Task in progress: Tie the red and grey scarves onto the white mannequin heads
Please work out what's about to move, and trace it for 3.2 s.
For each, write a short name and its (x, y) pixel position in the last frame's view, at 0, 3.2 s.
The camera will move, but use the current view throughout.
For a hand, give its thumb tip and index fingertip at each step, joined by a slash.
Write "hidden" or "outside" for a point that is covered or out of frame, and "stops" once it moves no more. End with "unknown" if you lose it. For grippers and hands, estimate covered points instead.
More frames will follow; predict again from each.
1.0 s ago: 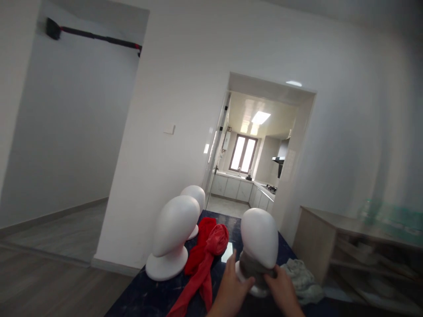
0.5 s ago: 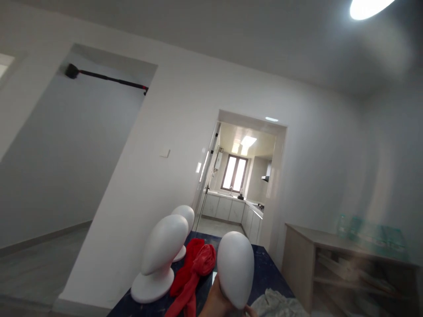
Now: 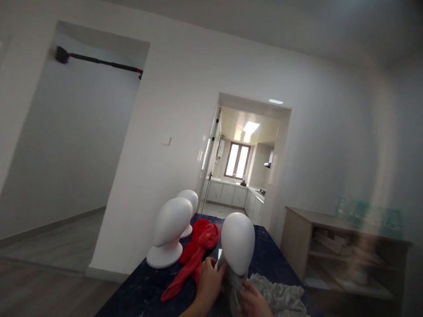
grey scarf: (254, 291) (273, 277)
left hand: (225, 266)/(219, 263) (220, 276)/(220, 251)
right hand: (237, 290)/(237, 283) (282, 239)/(280, 245)

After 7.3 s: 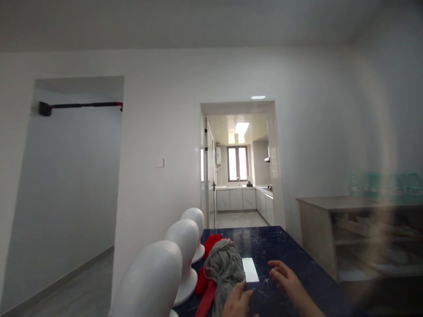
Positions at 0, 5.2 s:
white mannequin head: (148, 286) (279, 250)
right hand: (271, 270)/(268, 266) (268, 267)/(278, 250)

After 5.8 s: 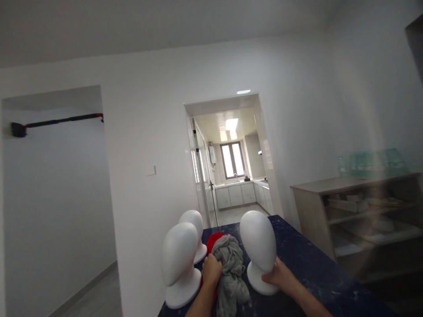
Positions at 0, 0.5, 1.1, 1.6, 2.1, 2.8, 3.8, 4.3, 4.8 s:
grey scarf: (231, 269) (230, 270) (228, 256) (225, 211) (229, 190) (240, 246) (253, 181) (266, 227) (274, 218)
left hand: (220, 260)/(215, 258) (218, 233)/(220, 235) (228, 231)/(241, 219) (211, 218)/(209, 217) (211, 203)/(209, 201) (201, 200)/(208, 202) (182, 152)/(184, 159) (181, 196)/(185, 192) (199, 222)/(196, 224)
right hand: (267, 278)/(265, 255) (294, 277)/(286, 257) (246, 249)/(248, 230) (236, 213)/(237, 216) (246, 193)/(248, 195) (229, 224)/(231, 223) (273, 182)/(284, 196) (297, 230)/(303, 242) (317, 218)/(322, 219)

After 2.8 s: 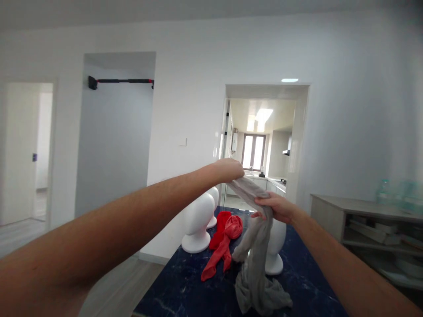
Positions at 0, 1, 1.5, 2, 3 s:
grey scarf: (258, 225) (288, 173) (285, 218) (294, 214) (298, 296)
left hand: (231, 177)/(236, 181) (226, 129)/(227, 136) (215, 168)/(218, 166) (225, 194)/(222, 195) (226, 305)/(227, 295)
right hand: (254, 203)/(254, 204) (307, 181)/(314, 197) (314, 232)/(316, 244) (338, 229)/(343, 232) (245, 304)/(242, 301)

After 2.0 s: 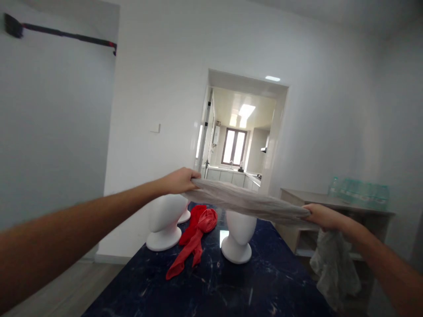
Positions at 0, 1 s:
grey scarf: (264, 207) (262, 283)
left hand: (197, 188)/(194, 189) (188, 306)/(190, 295)
right hand: (299, 219)/(303, 222) (212, 297)/(210, 295)

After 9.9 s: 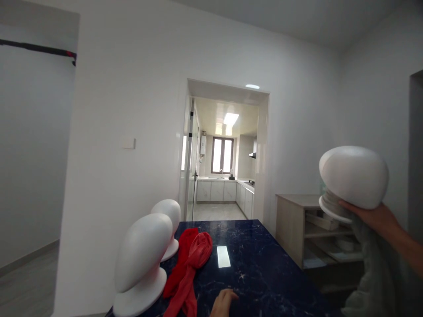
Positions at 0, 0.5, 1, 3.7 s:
white mannequin head: (351, 180) (274, 204) hidden (253, 221)
white mannequin head: (142, 261) (142, 261) (142, 261) (226, 260)
grey scarf: (377, 264) (277, 240) hidden (271, 251)
left hand: outside/(238, 300) (218, 247)/(222, 242) (220, 251)/(221, 245) (234, 297)/(221, 266)
right hand: (339, 202)/(353, 194) (267, 217)/(277, 213) unknown

